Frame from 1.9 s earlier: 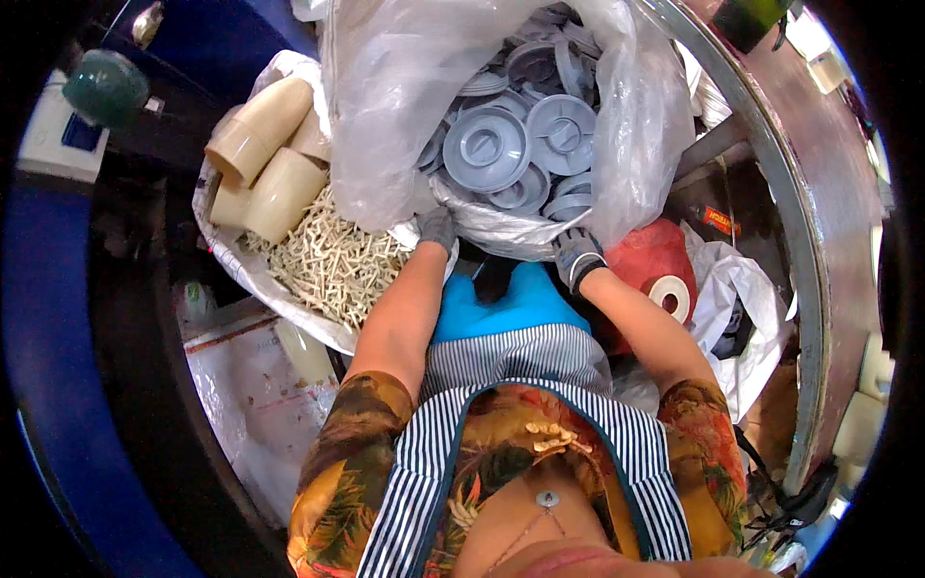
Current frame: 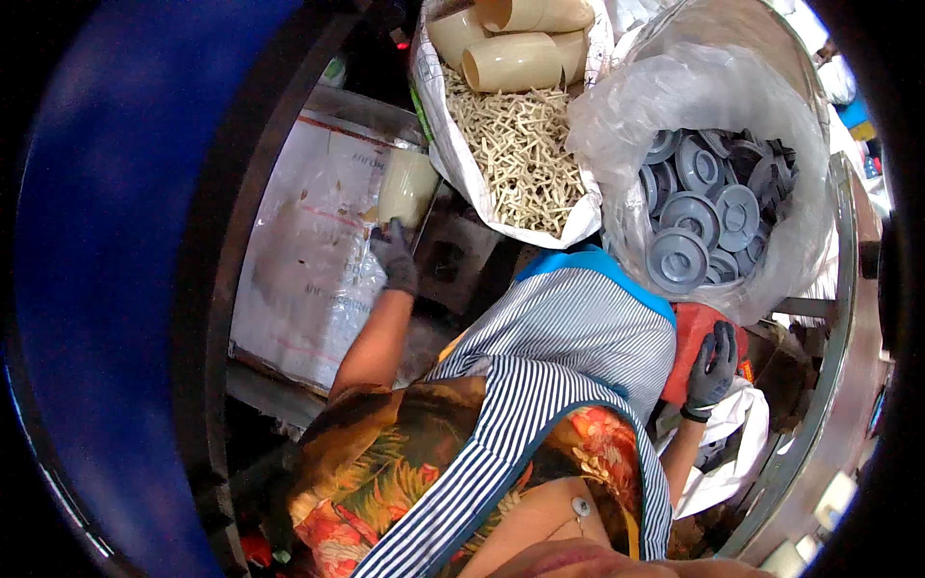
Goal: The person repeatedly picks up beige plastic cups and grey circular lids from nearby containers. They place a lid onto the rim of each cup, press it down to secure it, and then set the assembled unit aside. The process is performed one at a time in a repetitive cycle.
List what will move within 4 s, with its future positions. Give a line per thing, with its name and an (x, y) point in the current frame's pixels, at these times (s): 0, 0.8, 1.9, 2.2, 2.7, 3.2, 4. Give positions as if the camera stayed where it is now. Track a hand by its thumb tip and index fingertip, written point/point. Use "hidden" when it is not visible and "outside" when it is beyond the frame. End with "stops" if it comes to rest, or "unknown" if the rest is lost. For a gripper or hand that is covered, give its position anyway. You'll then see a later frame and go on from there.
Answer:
beige plastic cup: (408, 186) (594, 303) (572, 288) (547, 282) (532, 282) (545, 289) (555, 316)
grey jug top with spout and handle: hidden hidden hidden hidden hidden (534, 537) (723, 356)
left hand: (392, 220)/(391, 217) (547, 350)/(585, 332) (630, 241)/(645, 236) (642, 296)/(655, 274) (648, 326)/(651, 291) (643, 326)/(657, 294) (614, 284)/(628, 272)
right hand: (711, 341)/(721, 327) (568, 370)/(648, 291) (595, 387)/(680, 317) (662, 490)/(664, 475) (559, 506)/(559, 507) (575, 532)/(578, 527) (747, 370)/(764, 376)

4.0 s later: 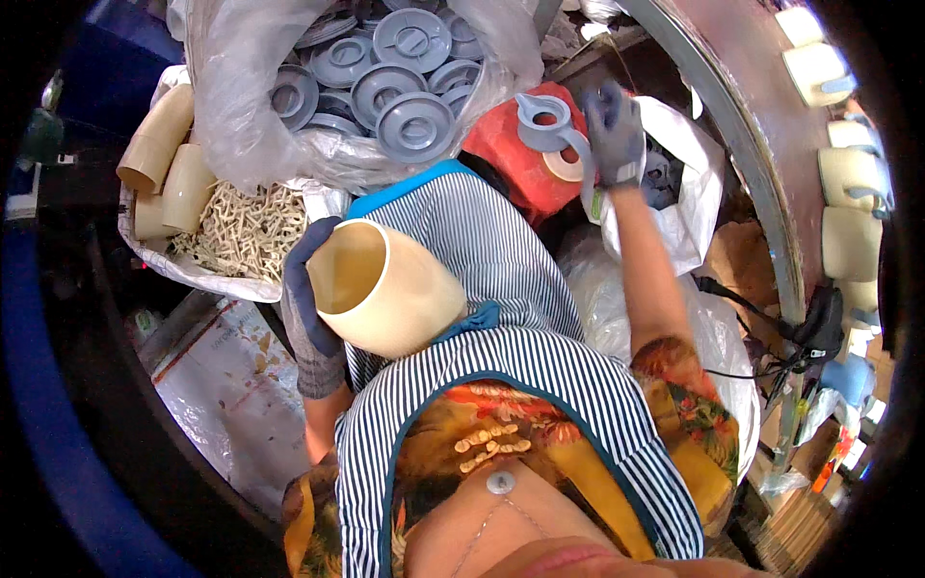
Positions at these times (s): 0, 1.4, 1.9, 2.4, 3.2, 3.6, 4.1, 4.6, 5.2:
beige plastic cup: (384, 288) (432, 265) (432, 268) (431, 287) (549, 153) (565, 160) (551, 159) (478, 134) (320, 219)
grey jug top with spout and handle: (546, 124) (408, 169) (412, 178) (396, 210) (571, 82) (583, 105) (579, 101) (407, 100) (265, 313)
cream cylindrical roller with centre hole: (565, 159) (565, 159) (565, 159) (565, 159) (649, 171) (656, 90) (655, 55) (572, 147) (555, 146)
left hand: (312, 259)/(328, 225) (343, 173)/(406, 162) (402, 196)/(405, 158) (388, 255)/(395, 197) (577, 141)/(542, 37) (593, 154)/(577, 73) (562, 146)/(534, 65) (450, 120)/(425, 77) (235, 308)/(237, 287)
right hand: (578, 104)/(603, 87) (472, 140)/(466, 152) (481, 167)/(480, 159) (456, 110)/(467, 81) (671, 160)/(664, 145) (692, 113)/(703, 87) (688, 31)/(684, 11) (559, 164)/(574, 129) (477, 203)/(471, 154)

